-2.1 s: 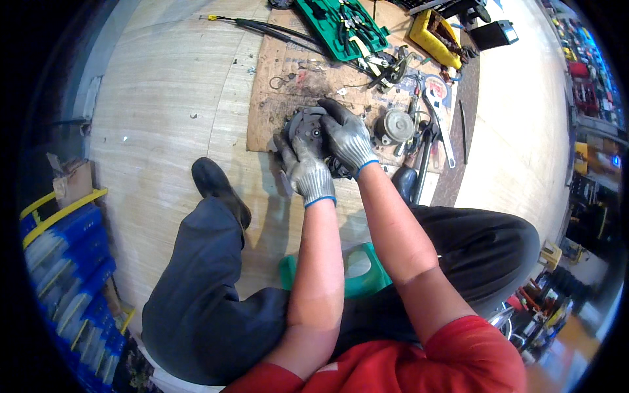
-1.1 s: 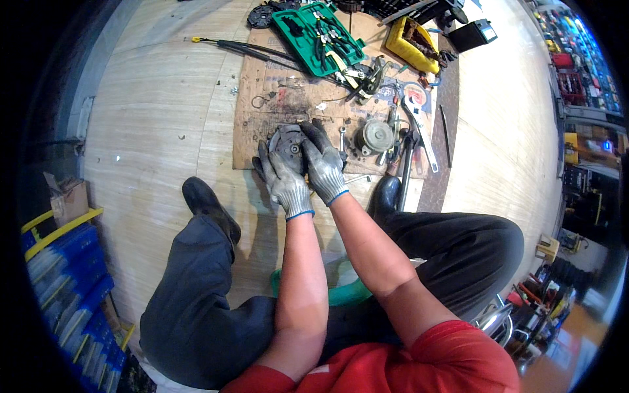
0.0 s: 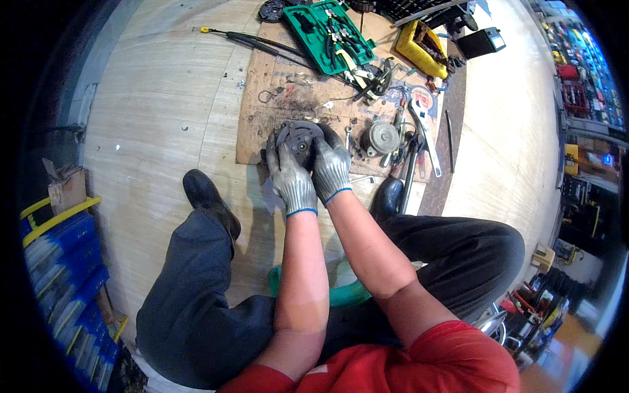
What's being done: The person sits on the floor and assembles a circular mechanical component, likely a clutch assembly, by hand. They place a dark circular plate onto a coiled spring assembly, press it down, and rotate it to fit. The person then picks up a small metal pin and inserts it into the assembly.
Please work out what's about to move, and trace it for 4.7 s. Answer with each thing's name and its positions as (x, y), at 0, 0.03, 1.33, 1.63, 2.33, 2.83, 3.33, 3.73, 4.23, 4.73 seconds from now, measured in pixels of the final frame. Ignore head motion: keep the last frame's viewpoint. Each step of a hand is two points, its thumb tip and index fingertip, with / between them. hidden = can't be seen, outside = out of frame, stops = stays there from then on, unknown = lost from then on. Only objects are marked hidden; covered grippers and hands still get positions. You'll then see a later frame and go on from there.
left hand: (280, 141)/(274, 132) (280, 140)/(275, 133) (280, 145)/(274, 154) (281, 151)/(265, 159) (284, 140)/(272, 134) (281, 140)/(275, 132) (282, 138)/(278, 133) (276, 141)/(273, 143) (228, 157)/(239, 146) (283, 142)/(283, 135)
right hand: (316, 133)/(314, 122) (316, 133)/(314, 122) (324, 134)/(332, 139) (320, 135)/(334, 135) (318, 136)/(321, 127) (319, 135)/(320, 124) (324, 153)/(329, 144) (322, 138)/(325, 134) (321, 130)/(324, 130) (323, 130)/(324, 123)

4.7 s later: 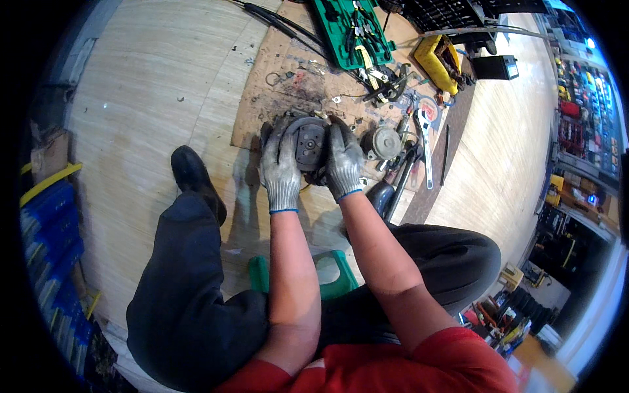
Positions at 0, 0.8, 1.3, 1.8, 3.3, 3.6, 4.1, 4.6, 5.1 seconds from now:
left hand: (287, 133)/(287, 124) (291, 131)/(284, 119) (292, 130)/(280, 121) (282, 132)/(280, 121) (280, 140)/(274, 137) (275, 139)/(248, 136) (281, 135)/(277, 122) (283, 134)/(278, 120) (291, 132)/(288, 120)
right hand: (331, 127)/(331, 120) (323, 128)/(326, 115) (323, 126)/(320, 116) (323, 128)/(318, 117) (320, 128)/(319, 117) stops

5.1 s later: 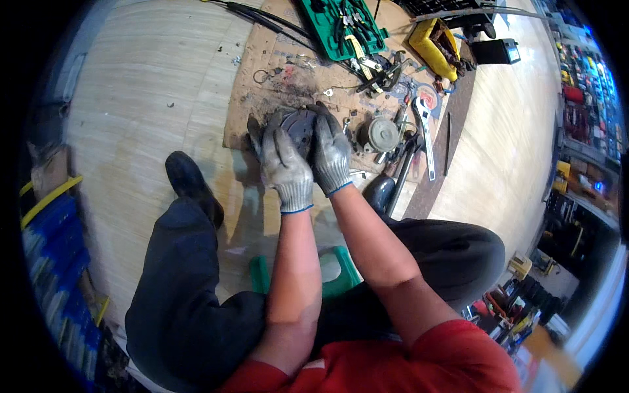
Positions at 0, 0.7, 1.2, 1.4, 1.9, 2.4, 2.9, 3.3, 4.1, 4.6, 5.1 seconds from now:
dark circular clutch plate: (302, 136) (301, 147) (305, 143) (358, 139) (312, 179) (295, 158) (300, 164) (358, 241) (365, 207) (323, 190) (320, 187)
left hand: (278, 131)/(275, 118) (281, 123)/(278, 124) (268, 126)/(278, 126) (330, 117)/(331, 120) (308, 179)/(296, 173) (276, 163)/(273, 154) (271, 174)/(258, 153) (282, 265)/(321, 263) (318, 250)/(301, 216) (285, 194)/(269, 167) (268, 183)/(257, 156)
right hand: (319, 118)/(311, 108) (315, 116)/(300, 106) (324, 133)/(332, 121) (379, 134)/(380, 132) (339, 181)/(340, 167) (324, 173)/(321, 161) (343, 169)/(337, 151) (394, 236)/(403, 230) (400, 212)/(387, 184) (376, 193)/(349, 167) (378, 203)/(356, 178)

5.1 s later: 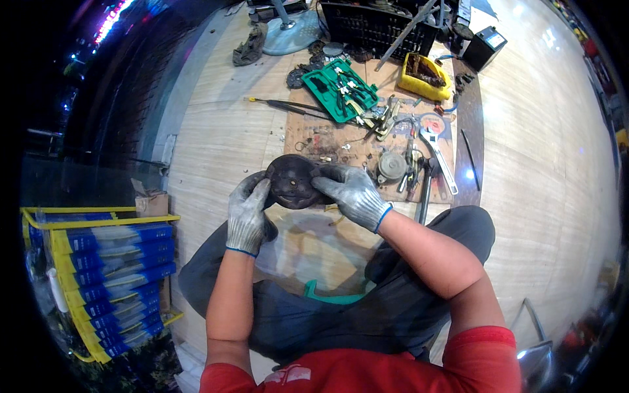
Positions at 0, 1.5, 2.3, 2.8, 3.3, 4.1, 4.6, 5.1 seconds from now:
dark circular clutch plate: (293, 182) (286, 189) (289, 187) (289, 185) (294, 180) (315, 186) (315, 189) (301, 177)
left hand: (266, 180)/(268, 174) (257, 179)/(260, 168) (267, 186)/(268, 170) (263, 180)/(266, 166) (278, 193)/(277, 186) (299, 199)/(278, 166) (297, 204)/(296, 177) (288, 183)/(293, 185)
right hand: (317, 181)/(315, 176) (308, 195)/(301, 198) (306, 199)/(298, 196) (304, 203)/(295, 200) (306, 200)/(305, 196) (330, 164)/(317, 159) (327, 165)/(314, 166) (334, 159)/(333, 149)

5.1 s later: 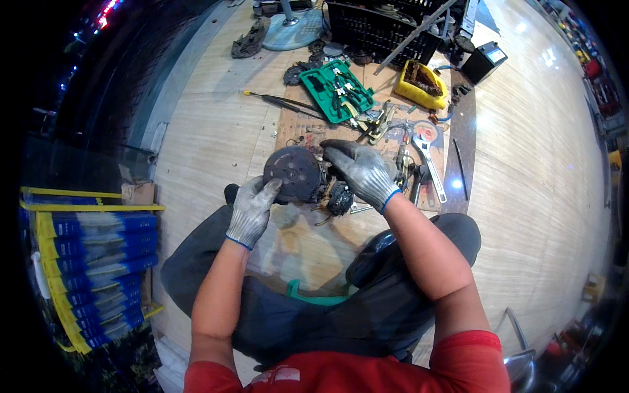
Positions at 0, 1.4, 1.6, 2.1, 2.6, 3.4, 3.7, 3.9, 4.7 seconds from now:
dark circular clutch plate: (293, 175) (314, 180) (309, 172) (310, 179) (304, 177) (311, 179) stops
left hand: (280, 180)/(284, 182) (315, 192)/(292, 188) (299, 179)/(286, 173) (303, 184)/(287, 182) (296, 184)/(282, 185) stops
right hand: (328, 158)/(327, 148) (328, 174)/(332, 171) (321, 166)/(326, 161) (320, 171)/(328, 162) (324, 163)/(332, 149) (319, 178)/(329, 165) stops

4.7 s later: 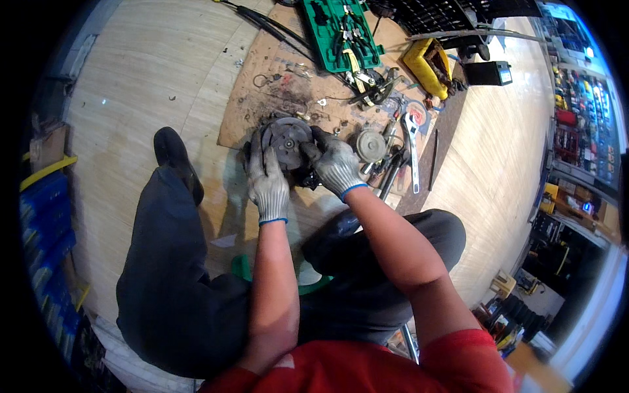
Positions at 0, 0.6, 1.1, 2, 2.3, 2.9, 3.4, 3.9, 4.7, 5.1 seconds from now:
right hand: (305, 143)/(315, 131) (306, 142)/(315, 135) (307, 139)/(308, 138) (308, 145)/(323, 137) (304, 145)/(313, 124) (302, 145)/(313, 128) (302, 144)/(310, 127) (303, 141)/(304, 130) (308, 143)/(311, 139) (307, 147)/(314, 154)

